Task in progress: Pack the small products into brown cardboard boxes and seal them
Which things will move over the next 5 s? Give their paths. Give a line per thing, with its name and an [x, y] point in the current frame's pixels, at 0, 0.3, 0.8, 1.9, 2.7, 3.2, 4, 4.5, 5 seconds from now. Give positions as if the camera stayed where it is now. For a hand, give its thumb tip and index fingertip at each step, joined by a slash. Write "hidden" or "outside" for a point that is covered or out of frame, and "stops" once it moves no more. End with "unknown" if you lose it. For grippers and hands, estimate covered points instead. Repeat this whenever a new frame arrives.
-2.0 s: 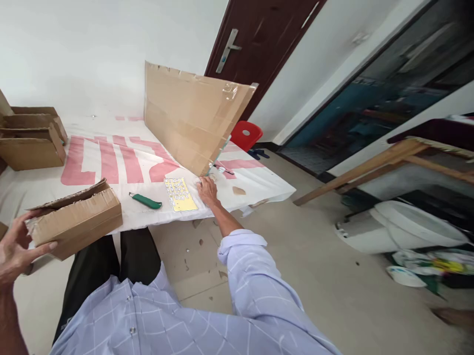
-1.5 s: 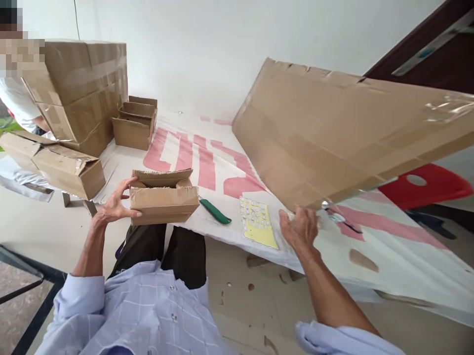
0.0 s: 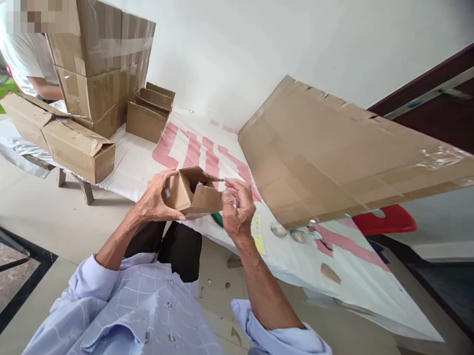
small open cardboard box: [193, 193] [193, 193] [198, 193] [200, 196] [200, 196] [200, 196] [199, 197] [184, 187] [184, 183]
left hand: [188, 224]/[180, 171] [179, 220]/[187, 172] [192, 220]/[196, 175] [197, 223]/[200, 175] [196, 221]/[202, 175] [196, 221]/[201, 174] [195, 220]/[200, 176] [168, 200]/[162, 161] [170, 203]/[171, 163]
right hand: [224, 192]/[221, 181] [222, 186]/[219, 176] [193, 187]/[185, 190] [198, 192]/[195, 194] [200, 190]/[197, 199] [199, 190]/[193, 197] [196, 185]/[193, 193] [272, 205]/[271, 210] [275, 226]/[275, 228]

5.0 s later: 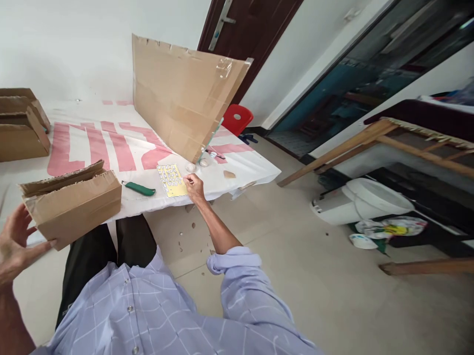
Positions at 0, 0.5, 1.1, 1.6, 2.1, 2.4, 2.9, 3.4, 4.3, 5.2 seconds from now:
small open cardboard box: [74, 205] [73, 205] [75, 205] [74, 206] [75, 205] [82, 210] [83, 210] [79, 218] [85, 221] [88, 219]
green utility knife: [139, 188] [139, 188] [139, 188] [139, 188] [139, 188] [139, 188] [139, 188] [137, 196] [123, 192] [144, 192]
left hand: [68, 238]/[46, 195] [68, 243]/[47, 198] [65, 243]/[44, 199] [65, 241]/[44, 199] [63, 238]/[43, 200] [61, 240]/[31, 206] [65, 243]/[41, 202] [23, 240]/[43, 206] [55, 253]/[49, 209] [63, 253]/[50, 208]
right hand: [184, 180]/[184, 181] [173, 187]/[173, 189] [172, 189]/[172, 192] [171, 191]/[171, 195] [171, 191]/[170, 192] [171, 187]/[170, 191] [114, 199]/[110, 194] [133, 194]/[138, 193] [117, 197]/[125, 198] [144, 188]/[146, 188]

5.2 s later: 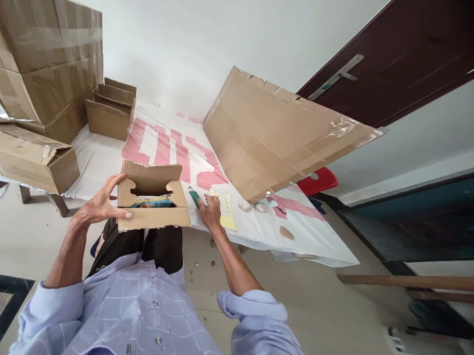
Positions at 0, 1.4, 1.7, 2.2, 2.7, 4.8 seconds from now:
small open cardboard box: [152, 197] [166, 194] [166, 194] [166, 194] [166, 194] hidden
green utility knife: [196, 198] [212, 202] [212, 202] [212, 202] [212, 202] hidden
blue snack packet: [153, 203] [163, 165] [158, 148] [171, 119] [164, 139] [105, 134]
left hand: [132, 214]/[129, 174] [147, 172]/[143, 153] [142, 139]/[132, 139] [147, 100]/[143, 105] [153, 124]/[143, 135] [110, 186]/[107, 187]
right hand: [199, 194]/[198, 195] [176, 151]/[180, 157] [188, 137]/[185, 137] [201, 115]/[192, 122] [175, 128]/[180, 141] unknown

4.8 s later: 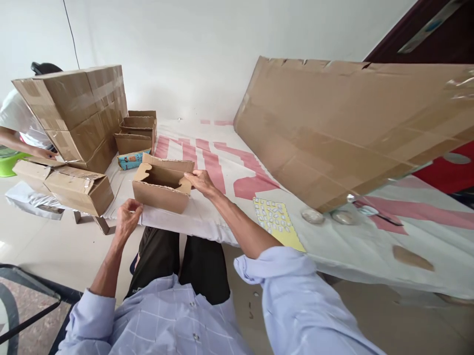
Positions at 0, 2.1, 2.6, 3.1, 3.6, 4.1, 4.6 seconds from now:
small open cardboard box: hidden [128, 155] [133, 149] [136, 144] [140, 139] stops
small taped cardboard box: [80, 189] [80, 189] [80, 189] [80, 189] [80, 189] [80, 189] [107, 196]
left hand: [141, 205]/[138, 206] [144, 170]/[134, 174] unknown

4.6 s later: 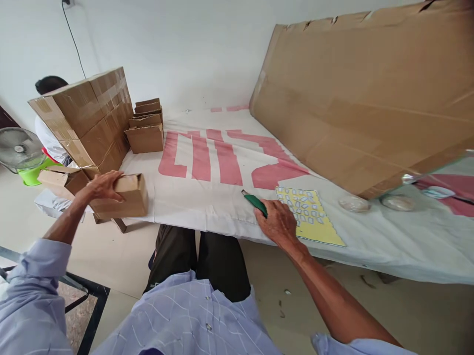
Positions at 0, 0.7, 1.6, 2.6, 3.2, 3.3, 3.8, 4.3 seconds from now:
small taped cardboard box: [120, 196] [175, 199] [192, 209] [200, 212] [205, 210] [205, 208] [200, 205] [200, 205]
green utility knife: [255, 203] [255, 203] [257, 205] [264, 210] [267, 214] [268, 214] [265, 213] [259, 215]
left hand: [124, 200]/[127, 175] [156, 204]/[149, 181] [174, 223]/[165, 198] [180, 235]/[174, 194] [182, 242]/[169, 198] [183, 239]/[171, 199] [192, 239]/[174, 195] [198, 239]/[177, 192]
right hand: [256, 208]/[256, 203] [258, 209]/[257, 204] [260, 212]/[259, 206] [261, 212]/[260, 206] [262, 215]/[263, 209] [262, 215]/[262, 209] [262, 214]/[262, 208] [263, 200]/[264, 196]

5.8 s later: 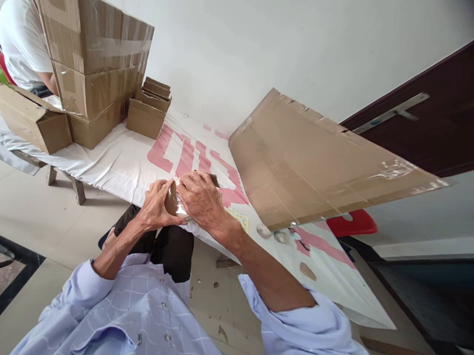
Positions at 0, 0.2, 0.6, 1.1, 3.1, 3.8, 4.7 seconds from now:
small taped cardboard box: [185, 196] [185, 196] [184, 197] [187, 197] hidden [176, 183] [172, 191]
right hand: [182, 191]/[174, 192] [182, 191]/[174, 192] [187, 187]/[180, 190] [180, 191]/[173, 194] [243, 228]/[243, 229] [244, 227]/[243, 227] [222, 200]/[219, 196]

